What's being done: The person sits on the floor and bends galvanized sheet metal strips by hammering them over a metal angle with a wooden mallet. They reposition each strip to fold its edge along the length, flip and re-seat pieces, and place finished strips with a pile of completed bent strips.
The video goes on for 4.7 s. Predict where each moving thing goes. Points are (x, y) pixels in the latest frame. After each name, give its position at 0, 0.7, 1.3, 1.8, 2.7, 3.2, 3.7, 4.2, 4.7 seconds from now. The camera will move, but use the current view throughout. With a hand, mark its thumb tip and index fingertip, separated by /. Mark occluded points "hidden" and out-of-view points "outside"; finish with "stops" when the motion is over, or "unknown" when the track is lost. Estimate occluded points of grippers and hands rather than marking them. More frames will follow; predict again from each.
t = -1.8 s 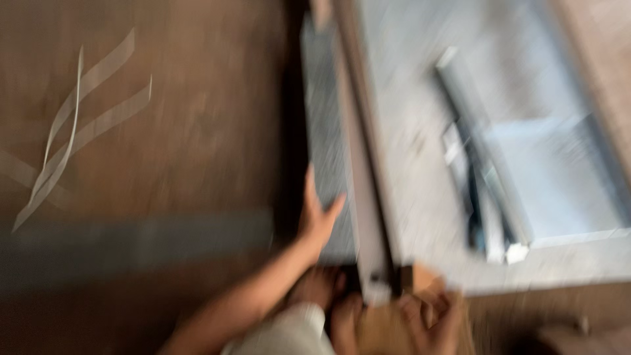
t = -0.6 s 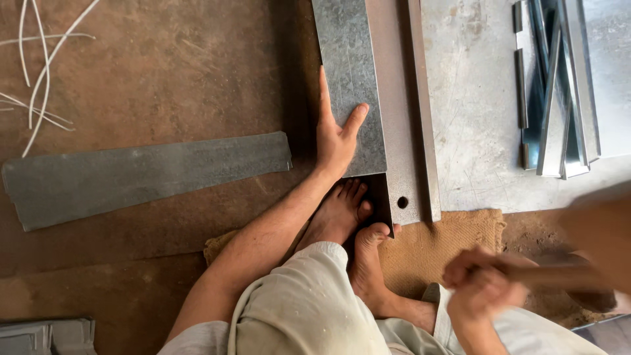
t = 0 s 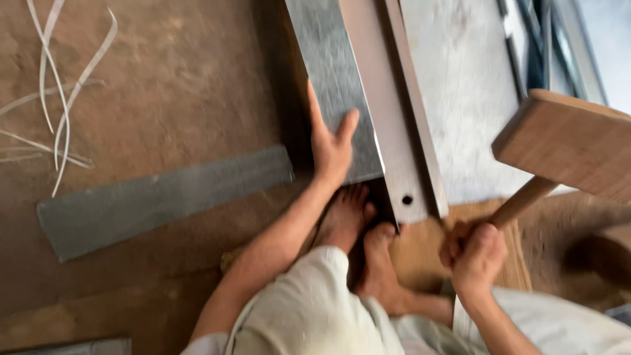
wooden mallet: (562, 158) (523, 231) (424, 164) (521, 202) (443, 105) (432, 38) outside outside outside
galvanized sheet metal strip: (330, 69) (333, 68) (327, 57) (332, 61) (341, 92) (350, 99) stops
left hand: (354, 110)/(308, 81) (360, 141)/(317, 109) (354, 122)/(310, 89) (362, 141)/(316, 107) outside outside outside stops
right hand: (480, 220)/(463, 234) (490, 313)/(461, 334) (431, 244)/(426, 252) (481, 275)/(455, 291) (427, 191)/(435, 202) (424, 136)/(430, 153) outside outside outside

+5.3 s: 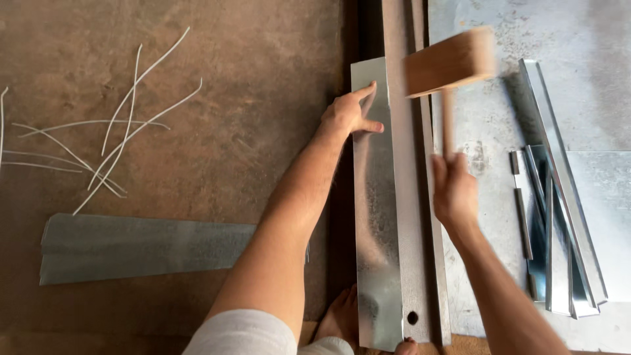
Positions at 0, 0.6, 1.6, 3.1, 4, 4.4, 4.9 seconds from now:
wooden mallet: (447, 71) (509, 164) (426, 92) (461, 117) (453, 84) (518, 76) (447, 180)
galvanized sheet metal strip: (377, 202) (376, 198) (376, 193) (379, 191) (382, 191) (381, 192) (377, 205)
left hand: (384, 134)/(376, 75) (381, 133)/(372, 79) (386, 131)/(377, 81) (389, 143)/(378, 94) (389, 141)/(380, 88) (387, 143)/(378, 89) (384, 190)/(376, 137)
right hand: (445, 156)/(453, 160) (461, 248)/(456, 260) (462, 152)/(447, 176) (462, 181)/(445, 202) (473, 141)/(453, 169) (460, 117)/(442, 143) (445, 253)/(452, 263)

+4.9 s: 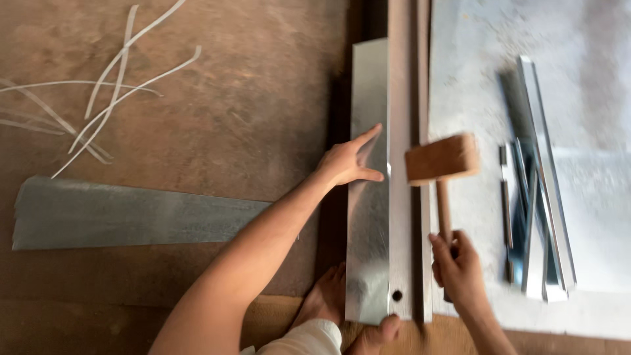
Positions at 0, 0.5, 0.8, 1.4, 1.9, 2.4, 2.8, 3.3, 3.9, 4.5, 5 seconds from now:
wooden mallet: (441, 167) (560, 234) (528, 261) (556, 203) (445, 227) (476, 195) (504, 169) (464, 134) (456, 200) (568, 223) (493, 158)
galvanized sheet metal strip: (370, 189) (365, 187) (366, 170) (367, 173) (367, 174) (371, 177) (372, 169) (372, 169) (375, 168) (367, 116) (368, 107)
left hand: (378, 174)/(374, 121) (376, 184)/(371, 133) (376, 188)/(371, 138) (375, 188)/(369, 137) (378, 195)/(371, 140) (383, 195)/(376, 139) (384, 192)/(378, 133) (386, 191)/(377, 132) (376, 277)/(374, 210) (374, 196)/(368, 135) (375, 196)/(370, 130)
right hand: (433, 236)/(439, 247) (472, 291)/(452, 300) (453, 311)/(441, 326) (461, 239)/(444, 260) (492, 289)/(462, 309) (461, 240)/(445, 265) (474, 219)/(454, 244) (444, 191)/(433, 210) (450, 270)/(449, 287) (475, 256)/(452, 271) (459, 217)/(438, 234)

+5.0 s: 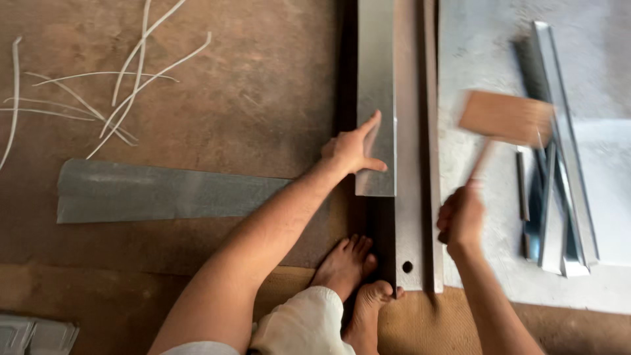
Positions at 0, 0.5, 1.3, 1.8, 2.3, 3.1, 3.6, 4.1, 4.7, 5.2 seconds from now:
wooden mallet: (501, 124) (449, 116) (446, 190) (453, 146) (552, 160) (458, 264) (458, 264) (460, 270) outside (576, 274)
galvanized sheet metal strip: (376, 84) (377, 96) (378, 105) (379, 102) (378, 103) (382, 221) (361, 154) (377, 127) stops
left hand: (385, 173)/(379, 107) (384, 173)/(376, 109) (386, 171)/(375, 108) (386, 172)/(375, 110) (386, 170)/(374, 108) (307, 163)/(328, 148) (414, 223)/(370, 207) (404, 148)/(353, 122) (402, 145)/(352, 119) (400, 144)/(352, 118)
right hand: (468, 187)/(447, 206) (465, 167)/(447, 194) (466, 242)/(449, 267) (457, 196)/(444, 219) (472, 210)/(455, 220) (472, 274)/(487, 242) (404, 257)/(412, 265) (427, 322)/(426, 324) (565, 344)/outside (471, 291)/(461, 294)

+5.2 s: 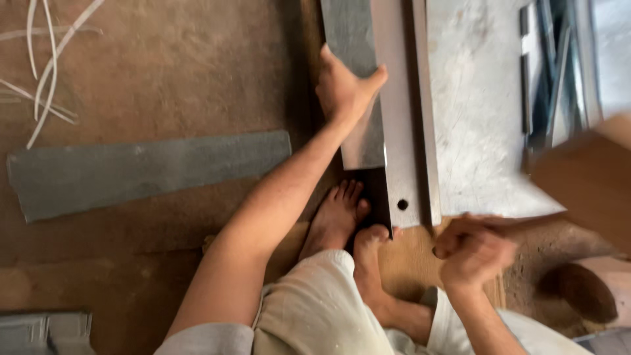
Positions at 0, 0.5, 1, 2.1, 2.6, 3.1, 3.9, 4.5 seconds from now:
wooden mallet: (592, 192) (571, 149) (481, 163) (421, 85) outside outside outside outside
galvanized sheet metal strip: (353, 49) (349, 35) (353, 28) (366, 89) (369, 93) (370, 92) (370, 95) (364, 93)
left hand: (383, 68)/(324, 44) (384, 70)/(322, 43) (391, 77)/(327, 50) outside outside outside outside (362, 20)/outside
right hand: (472, 223)/(461, 226) (489, 206)/(458, 231) (463, 232)/(453, 260) (420, 162)/(427, 173) outside outside outside/(426, 20) outside/(439, 11)

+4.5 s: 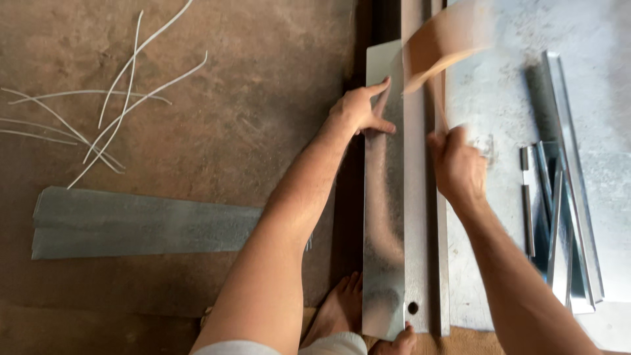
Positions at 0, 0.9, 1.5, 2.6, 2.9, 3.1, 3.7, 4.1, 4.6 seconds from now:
wooden mallet: (439, 54) (579, 214) (568, 166) (566, 182) (586, 217) (553, 157) (586, 154) (512, 129) (490, 124)
right hand: (474, 119)/(459, 146) (486, 263)/(470, 275) (489, 214)/(468, 226) (540, 191)/(503, 209) (489, 236)/(464, 257) (486, 217)/(466, 242) (514, 197)/(477, 217) (483, 188)/(465, 214) (475, 184)/(454, 210)

